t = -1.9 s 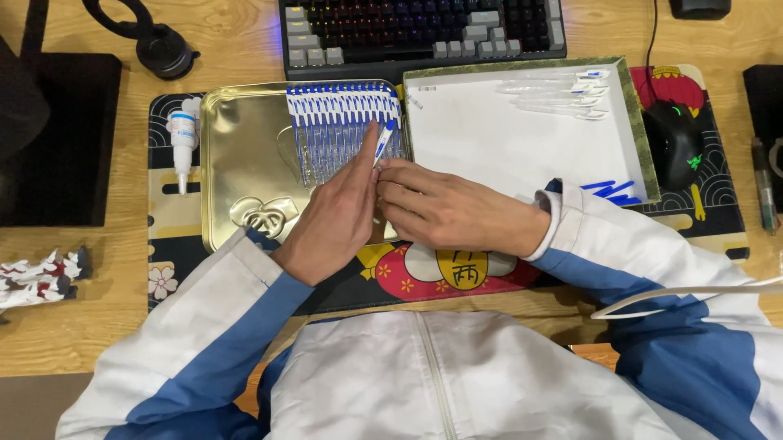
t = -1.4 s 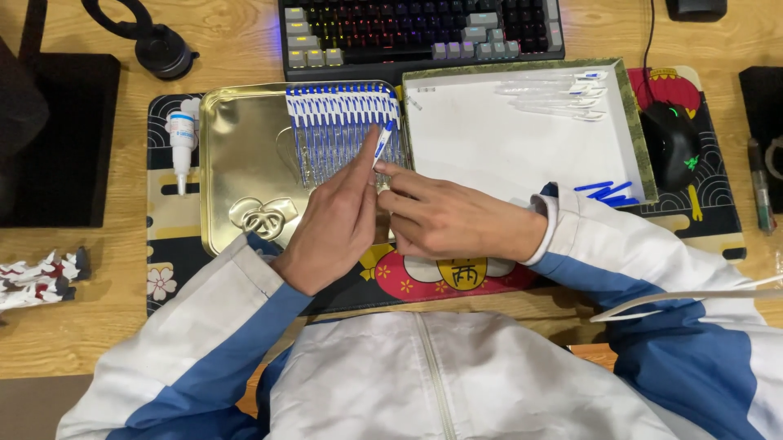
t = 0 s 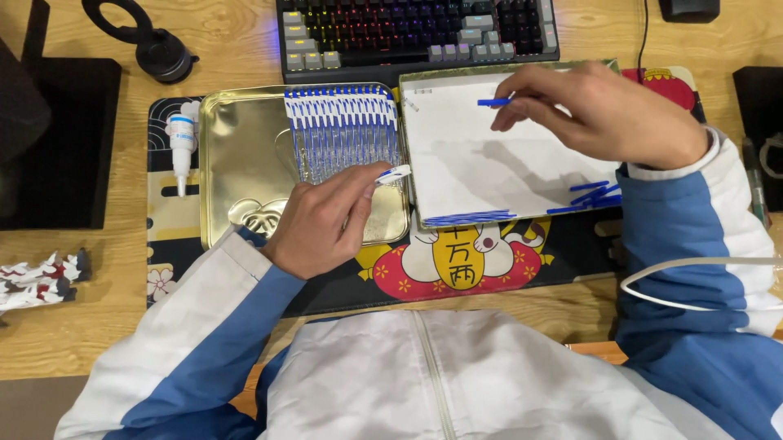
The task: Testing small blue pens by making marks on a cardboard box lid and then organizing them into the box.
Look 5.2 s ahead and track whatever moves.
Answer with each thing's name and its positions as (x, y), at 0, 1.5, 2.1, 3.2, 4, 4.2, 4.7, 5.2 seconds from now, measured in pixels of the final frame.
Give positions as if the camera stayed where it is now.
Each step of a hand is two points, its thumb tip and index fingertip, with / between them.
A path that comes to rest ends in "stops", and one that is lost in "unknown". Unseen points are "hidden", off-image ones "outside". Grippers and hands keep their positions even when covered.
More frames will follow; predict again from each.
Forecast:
clear pen with white clip: (379, 180) (415, 190) (419, 159) (379, 103) (380, 101) stops
blue pen plunger: (493, 103) (590, 190) stops
thin blue ink refill: hidden hidden (437, 156) (445, 108) (457, 85) (465, 78) (467, 148) (454, 213)
left hand: (366, 191)/(385, 164) (391, 198)/(421, 176) (389, 160)/(416, 153) (359, 117)/(385, 85) (359, 119)/(388, 89) (360, 114)/(388, 85) (354, 111)/(383, 76) (354, 112)/(384, 79)
right hand: (512, 107)/(497, 108) (541, 197)/(529, 165) (443, 167)/(435, 154) (482, 120)/(487, 120) (505, 80)/(511, 94) (507, 73)/(510, 80) (505, 139)/(508, 139) (467, 211)/(462, 209)

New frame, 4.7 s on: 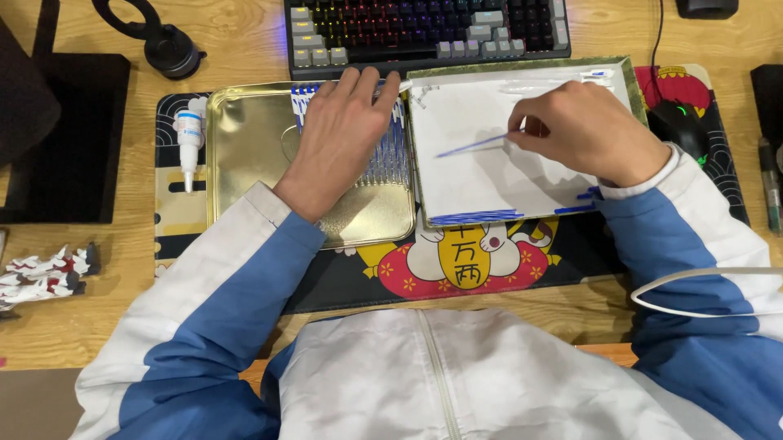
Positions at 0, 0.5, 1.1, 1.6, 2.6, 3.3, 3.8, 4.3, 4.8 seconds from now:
clear pen with white clip: (380, 90) (382, 93) (428, 118) (472, 145) (564, 115) (557, 108) (550, 105) (555, 114) (555, 114)
thin blue ink refill: (473, 145) (460, 211) (473, 215) stops
left hand: (360, 107)/(389, 72) (360, 108)/(391, 75) (388, 132)/(442, 84) (418, 152)/(473, 118) (429, 186)/(432, 190) (428, 185)/(431, 191) (418, 186)/(431, 178) (301, 124)/(311, 105) (300, 134)/(299, 117)
right hand: (512, 137)/(516, 136) (473, 210)/(467, 207) (470, 147)/(473, 119) (498, 150)/(500, 133) (600, 123)/(608, 116) (585, 112)/(604, 105) (568, 110)/(598, 106) (452, 137)/(471, 139) (428, 160)/(439, 161)

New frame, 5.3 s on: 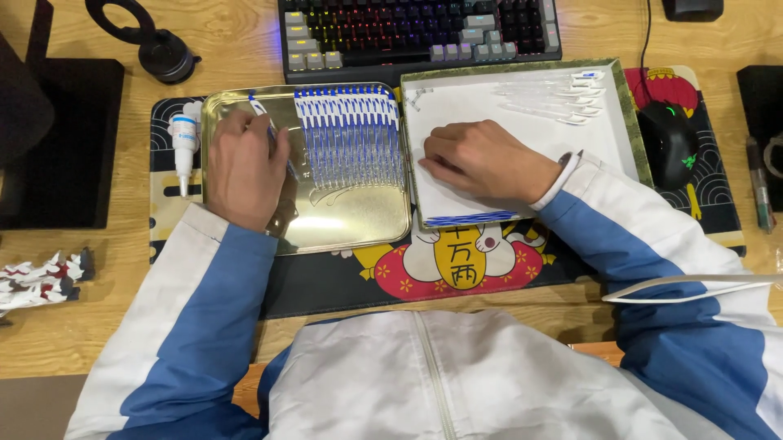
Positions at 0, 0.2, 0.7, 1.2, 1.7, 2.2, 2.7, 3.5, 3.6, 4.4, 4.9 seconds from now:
clear pen with white clip: (273, 132) (264, 133) (249, 126) (311, 121) (376, 149) (381, 153) (391, 155) (401, 171) (401, 171) (389, 165) (385, 163)
blue pen plunger: (252, 98) (243, 99) (247, 100) (334, 85) (393, 112) (401, 123) (408, 128) (435, 150) (435, 150) (425, 135) (414, 127)
left hand: (279, 132)/(267, 123) (267, 137)/(258, 125) (243, 140)/(238, 130) (312, 129)/(318, 96) (373, 172)/(383, 124) (370, 179)/(384, 127) (375, 194)/(391, 134) (370, 188)/(411, 154) (368, 191)/(412, 155) (379, 181)/(395, 146) (379, 179)/(393, 145)
right hand: (424, 163)/(435, 166) (424, 163)/(435, 165) (423, 163)/(434, 165) (430, 138)/(439, 151) (390, 206)/(413, 211) (386, 215)/(405, 217) (384, 220)/(407, 234) (439, 156)/(431, 149) (439, 159)/(429, 149) (445, 146)/(447, 144) (391, 215)/(402, 216)

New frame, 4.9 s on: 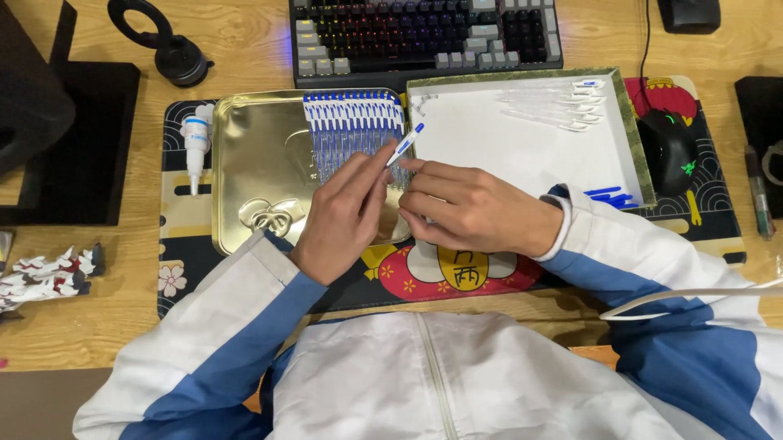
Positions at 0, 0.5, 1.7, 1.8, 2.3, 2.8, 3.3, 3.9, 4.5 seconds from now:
clear pen with white clip: (391, 161) (392, 161) (415, 182) (414, 181) (401, 177) (418, 187) (429, 185) (429, 152) (396, 115)
blue pen plunger: (420, 127) (415, 127) (437, 174) (444, 170) (527, 106) (605, 187) hidden hidden hidden
thin blue ink refill: hidden hidden hidden hidden hidden hidden hidden (463, 151) (466, 117)
left hand: (385, 177)/(399, 144) (387, 180)/(399, 142) (392, 191)/(425, 168) (390, 193)/(421, 167) (382, 193)/(410, 163) (397, 202)/(427, 174) (404, 196)/(442, 172) (419, 159)/(449, 154) (379, 129)/(409, 105)
right hand: (397, 211)/(407, 213) (397, 209)/(410, 211) (443, 168)/(468, 186) (450, 166)/(471, 185) (548, 113)/(533, 133) (615, 188)/(598, 181) (528, 190)/(518, 163) (463, 162)/(453, 151) (493, 128)/(486, 122)

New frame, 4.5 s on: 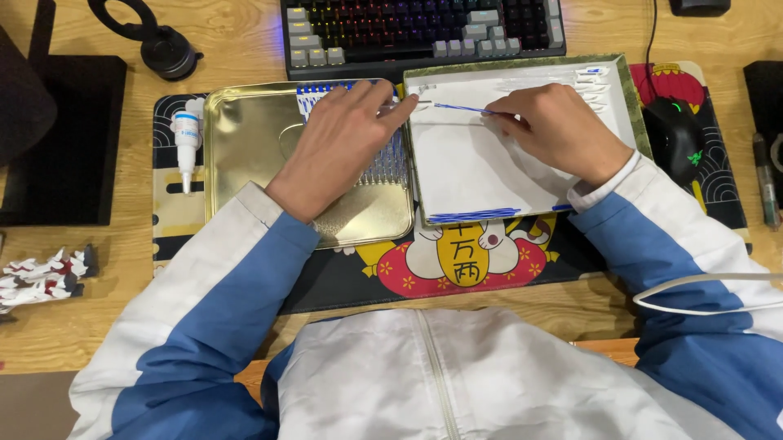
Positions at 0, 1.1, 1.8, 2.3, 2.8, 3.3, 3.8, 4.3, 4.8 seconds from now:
clear pen with white clip: (391, 108) (373, 84) (374, 88) (381, 93) (379, 92) (433, 116) (546, 58) (552, 70) (556, 79)
thin blue ink refill: (465, 109) (481, 162) (464, 213) (472, 210) stops
small metal spring: (438, 105) (453, 115) (453, 115) (450, 124) (435, 98) hidden hidden hidden hidden
left hand: (374, 123)/(405, 97) (341, 104)/(385, 65) (349, 106)/(385, 70) (356, 108)/(389, 78) (361, 107)/(390, 77) (389, 131)/(446, 81) (408, 125)/(438, 72) (399, 125)/(431, 81) (392, 126)/(429, 88)
right hand: (493, 120)/(485, 114) (512, 158)/(501, 154) (486, 217)/(476, 212) (448, 130)/(453, 129) (440, 111)/(434, 99) (451, 120)/(451, 106) (584, 73)/(590, 59) (588, 76)/(590, 58) (595, 80)/(596, 66)

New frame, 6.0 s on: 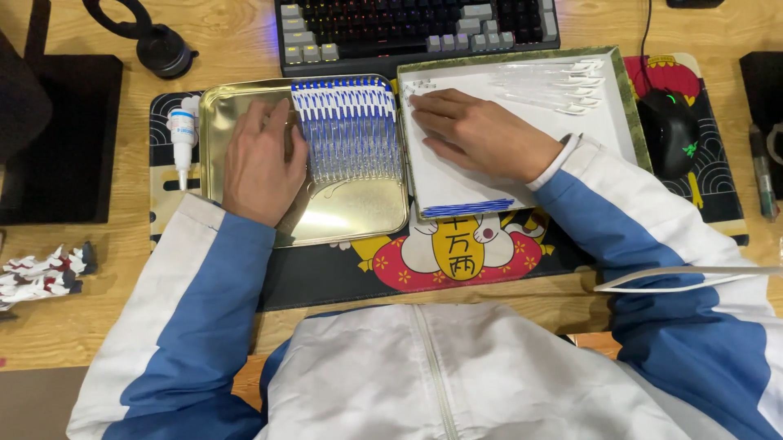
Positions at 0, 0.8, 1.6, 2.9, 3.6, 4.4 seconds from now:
clear pen with white clip: (302, 130) (300, 130) (263, 124) (372, 160) (379, 156) (367, 162)
blue pen plunger: (295, 87) (293, 88) (266, 88) (397, 127) (411, 130) (446, 123)
left hand: (295, 131)/(288, 103) (297, 135)/(293, 105) (264, 133)/(256, 129) (374, 171)/(385, 136) (373, 179)/(390, 137) (365, 170)/(379, 142)
right hand: (425, 140)/(414, 121) (425, 140)/(411, 120) (427, 138)/(413, 120) (382, 193)/(413, 205) (411, 146)/(433, 171) (466, 128)/(473, 120)

